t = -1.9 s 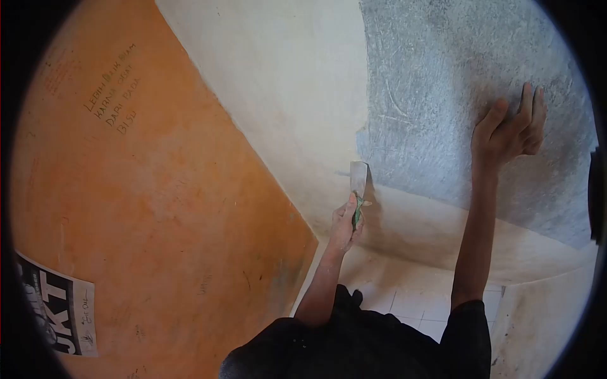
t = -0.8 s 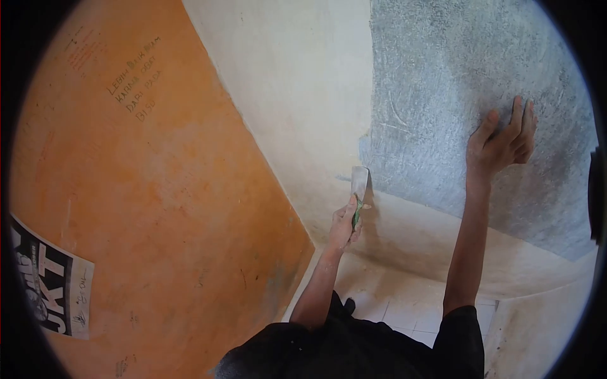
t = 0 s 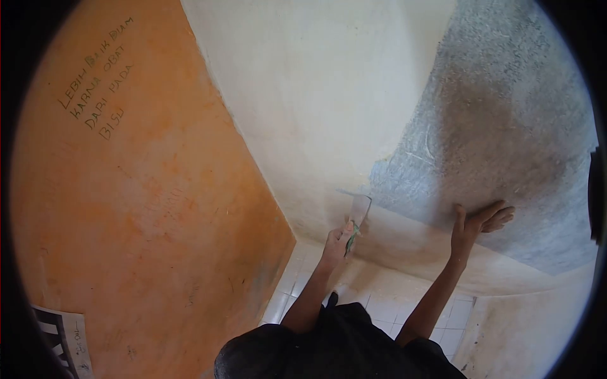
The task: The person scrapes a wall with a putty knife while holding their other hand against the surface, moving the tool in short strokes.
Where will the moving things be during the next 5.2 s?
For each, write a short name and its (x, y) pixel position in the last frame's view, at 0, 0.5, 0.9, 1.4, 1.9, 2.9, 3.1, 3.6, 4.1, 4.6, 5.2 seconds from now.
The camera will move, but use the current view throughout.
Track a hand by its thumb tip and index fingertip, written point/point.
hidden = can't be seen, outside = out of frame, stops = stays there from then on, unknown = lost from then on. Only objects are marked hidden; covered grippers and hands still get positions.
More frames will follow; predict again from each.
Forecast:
left hand: (350, 225)/(359, 236) (355, 217)/(365, 234) (355, 219)/(365, 235) (357, 224)/(364, 240) (346, 221)/(359, 226) stops
right hand: (459, 204)/(505, 203) (459, 210)/(500, 207) (459, 211)/(499, 206) (458, 209)/(498, 205) (459, 215)/(489, 212) (453, 211)/(493, 209) (451, 210)/(490, 207) (461, 213)/(492, 208) (462, 213)/(495, 207) unknown

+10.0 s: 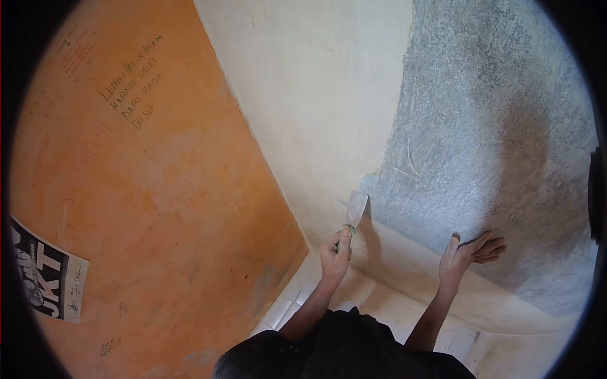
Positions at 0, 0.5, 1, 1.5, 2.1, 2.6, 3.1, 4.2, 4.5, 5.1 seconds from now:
putty knife with green handle: (352, 219) (352, 219) (359, 184) (356, 193) (354, 205) (359, 211) (350, 212) (343, 217) (342, 219) (361, 231)
left hand: (346, 232)/(354, 237) (345, 228)/(353, 232) (350, 202)/(354, 204) (347, 211)/(354, 212) (348, 218)/(355, 220) (353, 224)/(360, 228) (346, 225)/(353, 231) (336, 225)/(349, 239) (336, 225)/(350, 230) (355, 239)/(372, 242)

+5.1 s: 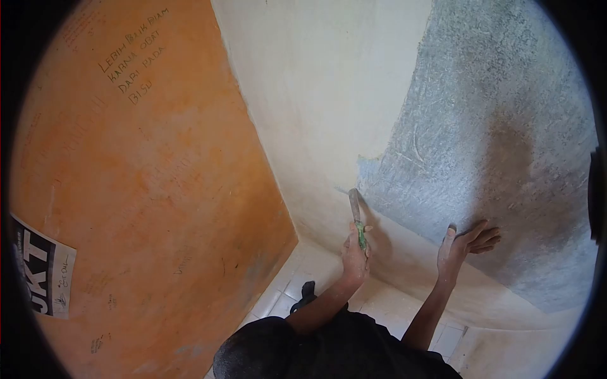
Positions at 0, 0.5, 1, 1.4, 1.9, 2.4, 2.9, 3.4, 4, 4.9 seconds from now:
putty knife with green handle: (358, 218) (358, 218) (342, 212) (331, 209) (340, 200) (335, 213) (332, 210) stops
left hand: (353, 226)/(369, 230) (352, 225)/(370, 231) (337, 221)/(350, 225) (327, 214)/(330, 223) (332, 208)/(334, 219) (331, 218)/(327, 233) (324, 215)/(328, 226) (323, 215)/(329, 220) (323, 213)/(327, 224) (322, 213)/(325, 224)

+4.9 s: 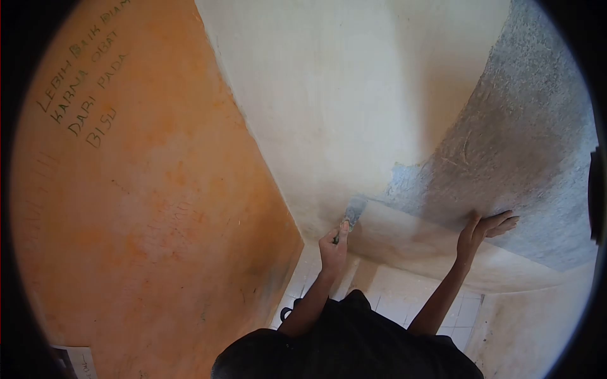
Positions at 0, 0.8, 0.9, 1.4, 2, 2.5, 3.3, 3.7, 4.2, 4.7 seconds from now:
left hand: (345, 224)/(349, 235) (346, 222)/(351, 238) (345, 224)/(349, 239) (346, 223)/(349, 238) (345, 224)/(349, 235) (348, 225)/(350, 239) (356, 232)/(357, 241) (356, 229)/(357, 242) stops

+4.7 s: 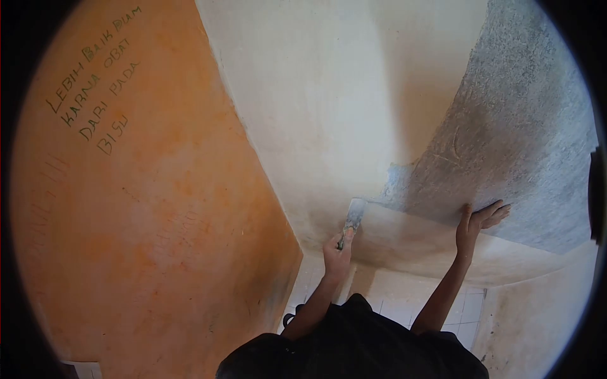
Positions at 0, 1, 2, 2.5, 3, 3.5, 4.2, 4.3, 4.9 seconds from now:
putty knife with green handle: (351, 223) (351, 220) (367, 209) (360, 220) (358, 224) (366, 221) (367, 220) (375, 218) (381, 224)
left hand: (351, 231)/(353, 244) (351, 231)/(354, 242) (363, 221)/(364, 231) (358, 230)/(362, 240) (359, 229)/(362, 239) (364, 231)/(369, 239) (362, 232)/(368, 236) (370, 227)/(373, 227) (326, 150)/(285, 125)

